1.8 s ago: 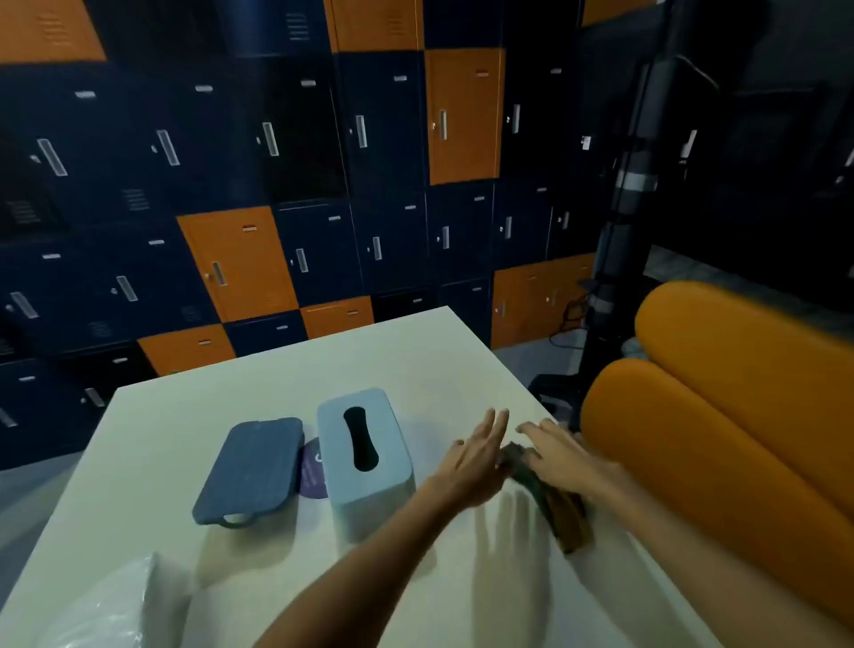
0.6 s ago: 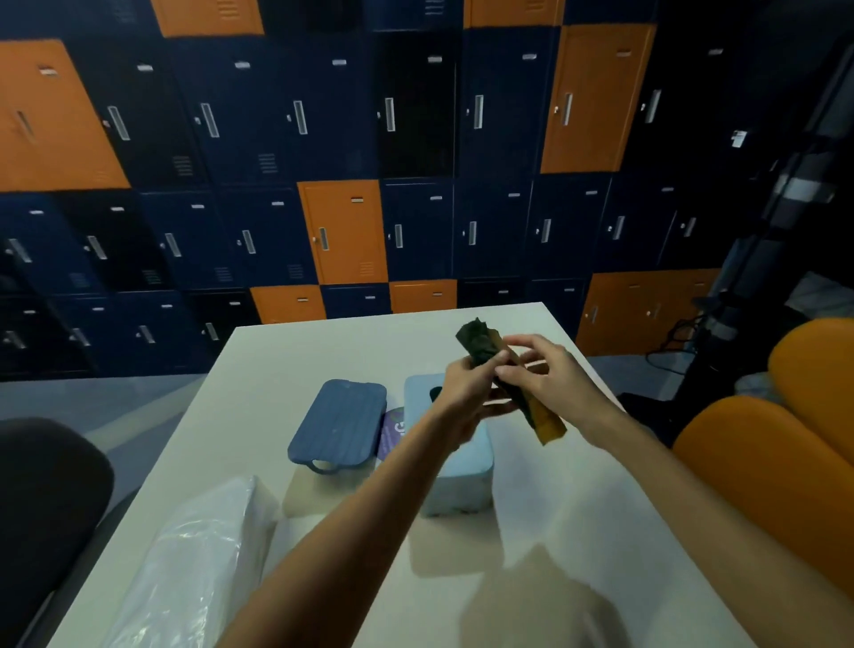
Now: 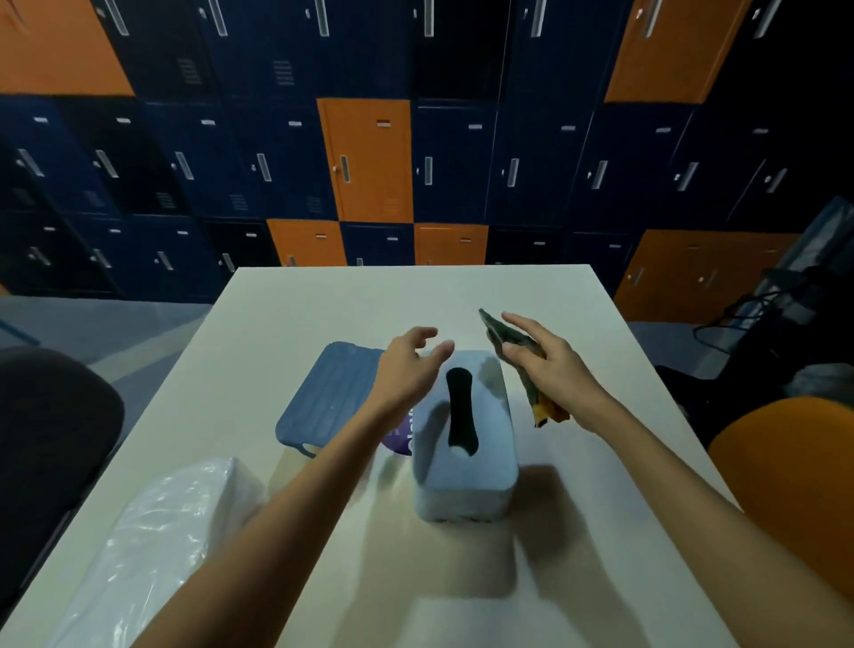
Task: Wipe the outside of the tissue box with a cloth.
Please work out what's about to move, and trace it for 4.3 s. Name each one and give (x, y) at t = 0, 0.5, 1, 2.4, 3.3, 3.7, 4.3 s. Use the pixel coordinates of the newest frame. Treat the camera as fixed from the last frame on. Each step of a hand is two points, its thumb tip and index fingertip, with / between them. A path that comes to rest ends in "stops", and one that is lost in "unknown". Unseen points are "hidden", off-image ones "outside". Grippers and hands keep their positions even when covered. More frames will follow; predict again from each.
green and yellow cloth: (523, 369) (476, 361) (476, 359) (508, 538) (409, 341) (442, 377) (438, 379)
left hand: (452, 337)/(440, 327) (443, 365)/(423, 342) (444, 367)/(426, 342) (437, 349)/(417, 332) (426, 316)/(420, 304) (432, 359)/(444, 354) (455, 386)/(437, 347)
right hand: (505, 340)/(501, 312) (481, 359)/(469, 345) (483, 353)/(475, 339) (476, 472)/(462, 455) (470, 361)/(471, 348) (474, 363)/(469, 348) (475, 367)/(468, 350)

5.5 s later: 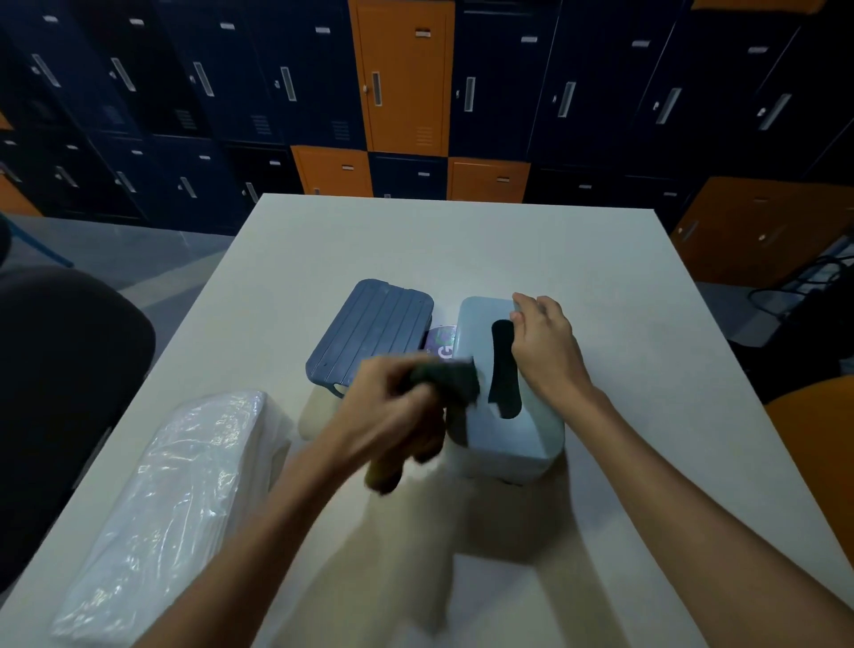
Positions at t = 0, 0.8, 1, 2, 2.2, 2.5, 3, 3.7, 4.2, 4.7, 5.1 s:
green and yellow cloth: (427, 412) (497, 376) (504, 312) (500, 390) (495, 440) (388, 372) (422, 380) (461, 376) (436, 386) (474, 453) (474, 406)
light blue tissue box: (506, 389) (506, 389) (506, 389) (506, 389) (506, 389) (506, 389) (536, 409) stops
left hand: (428, 386)/(468, 383) (487, 345)/(496, 329) (508, 319)/(504, 297) (488, 390)/(505, 354) (489, 442)/(516, 408) (366, 339)/(384, 333) (434, 385)/(426, 361) (461, 356)/(473, 346) (426, 348)/(433, 378) (463, 401)/(469, 369) (466, 358)/(475, 336)
right hand: (520, 313)/(518, 297) (549, 326)/(561, 271) (548, 306)/(570, 265) (532, 316)/(546, 284) (541, 324)/(547, 289) (507, 308)/(527, 275) (493, 333)/(499, 306) (495, 331)/(493, 309) stops

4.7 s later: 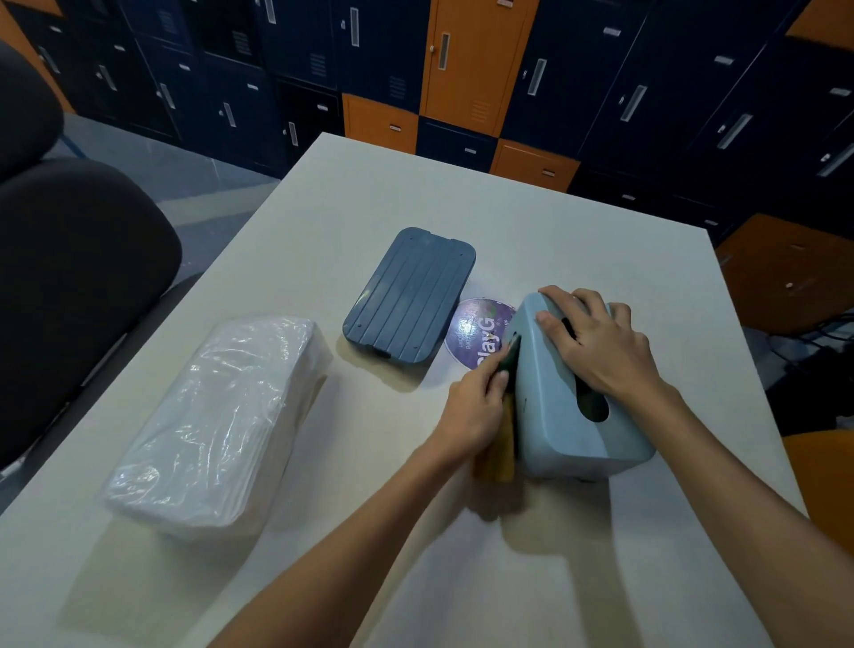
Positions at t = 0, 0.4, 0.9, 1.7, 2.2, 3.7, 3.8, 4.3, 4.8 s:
green and yellow cloth: (502, 421) (508, 379) (506, 375) (507, 413) (499, 397) (513, 438) (511, 469) (508, 421) (516, 475)
left hand: (502, 370)/(511, 342) (511, 331)/(521, 312) (507, 322)/(519, 293) (507, 360)/(520, 321) (496, 347)/(517, 321) (512, 381)/(526, 340) (508, 409)/(522, 367) (512, 365)/(530, 329) (507, 411)/(518, 363)

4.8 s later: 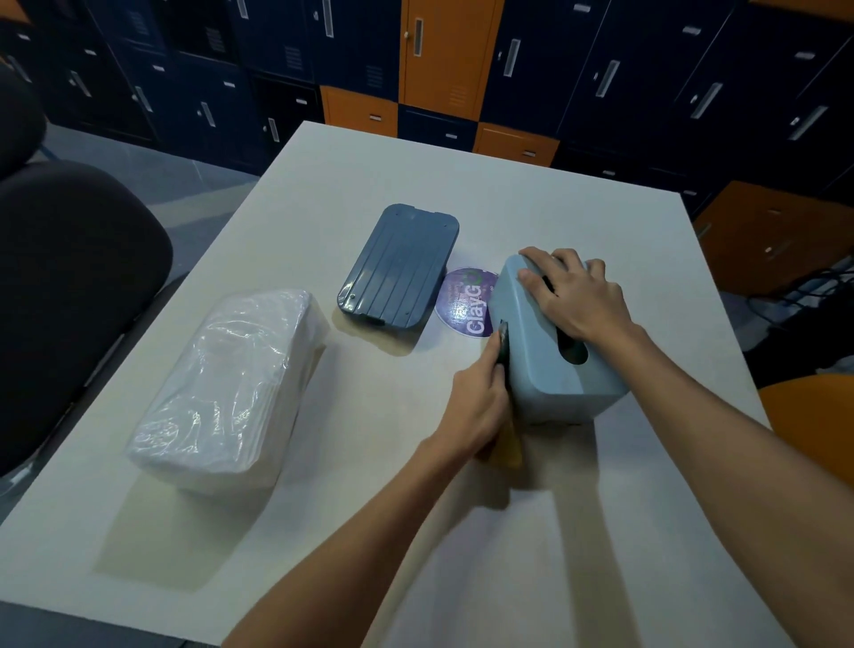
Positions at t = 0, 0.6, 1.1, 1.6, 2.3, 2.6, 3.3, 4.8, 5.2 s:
green and yellow cloth: (507, 421) (516, 442) (529, 436) (506, 409) (477, 403) (507, 429) (505, 459) (501, 406) (478, 358)
left hand: (495, 364)/(504, 319) (502, 395)/(507, 350) (514, 374)/(517, 327) (487, 368)/(498, 340) (462, 350)/(472, 326) (492, 384)/(506, 347) (493, 397)/(506, 365) (496, 355)/(520, 313) (466, 312)/(488, 299)
right hand: (527, 269)/(528, 252) (529, 269)/(529, 251) (530, 269)/(531, 251) (528, 269)/(529, 254) (553, 275)/(553, 253) (553, 274)/(557, 252) (548, 278)/(549, 252) (551, 274)/(556, 246) (571, 264)/(581, 248)

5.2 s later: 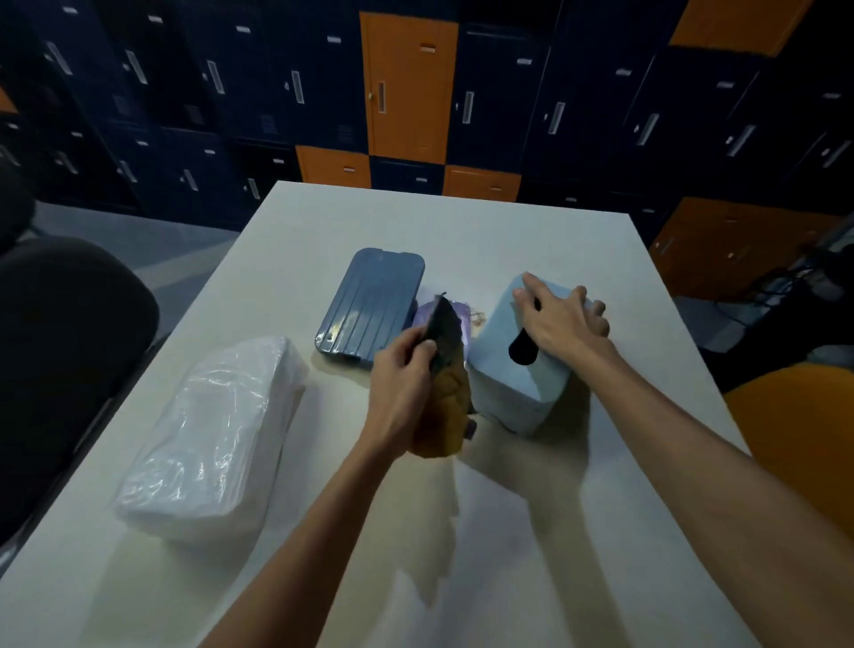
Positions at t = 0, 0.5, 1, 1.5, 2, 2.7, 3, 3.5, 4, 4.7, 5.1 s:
green and yellow cloth: (444, 381) (492, 359) (486, 356) (427, 418) (418, 384) (450, 393) (465, 414) (469, 411) (467, 406) (472, 405) (479, 442)
left hand: (429, 339)/(448, 326) (471, 381)/(493, 343) (468, 375)/(503, 338) (413, 381)/(433, 361) (404, 350)/(415, 332) (437, 353)/(460, 330) (442, 397)/(450, 354) (445, 376)/(451, 332) (447, 372)/(461, 334) (452, 382)/(460, 355) (465, 419)/(472, 390)
right hand: (525, 287)/(535, 272) (520, 292)/(528, 272) (522, 291)/(532, 271) (524, 294)/(533, 276) (516, 304)/(507, 290) (516, 303)/(506, 291) (514, 304)/(505, 291) (519, 302)/(512, 289) (527, 302)/(521, 290) stops

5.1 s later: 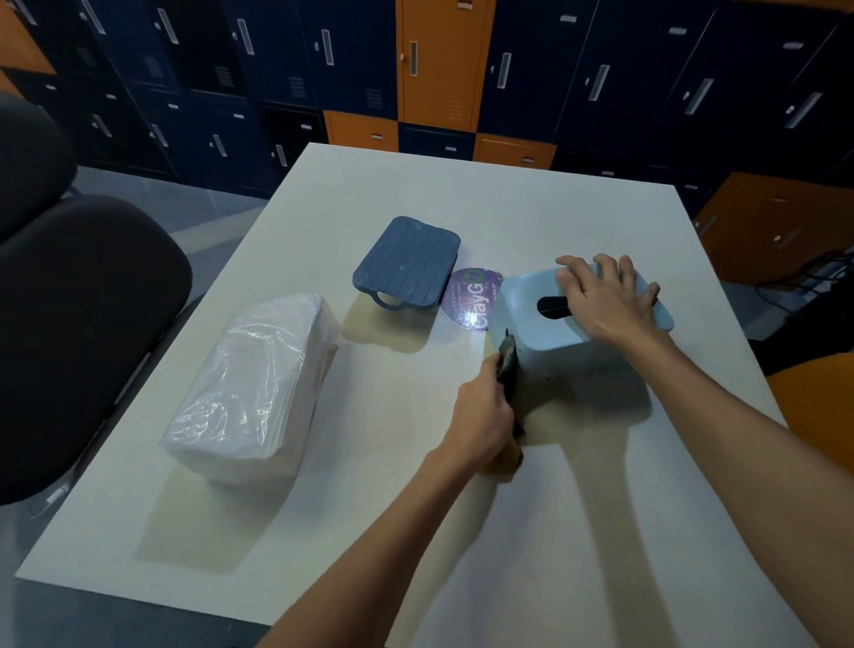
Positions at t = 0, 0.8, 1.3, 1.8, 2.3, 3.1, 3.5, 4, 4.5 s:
green and yellow cloth: (508, 408) (522, 413) (558, 450) (502, 352) (518, 382) (513, 358) (548, 430) (518, 340) (501, 346)
left hand: (496, 384)/(503, 357) (500, 377)/(505, 327) (536, 398)/(533, 348) (468, 289)/(500, 293) (493, 299)/(500, 284) (494, 285)/(504, 279) (511, 350)/(500, 329) (503, 279)/(520, 270) (497, 286)/(514, 292)

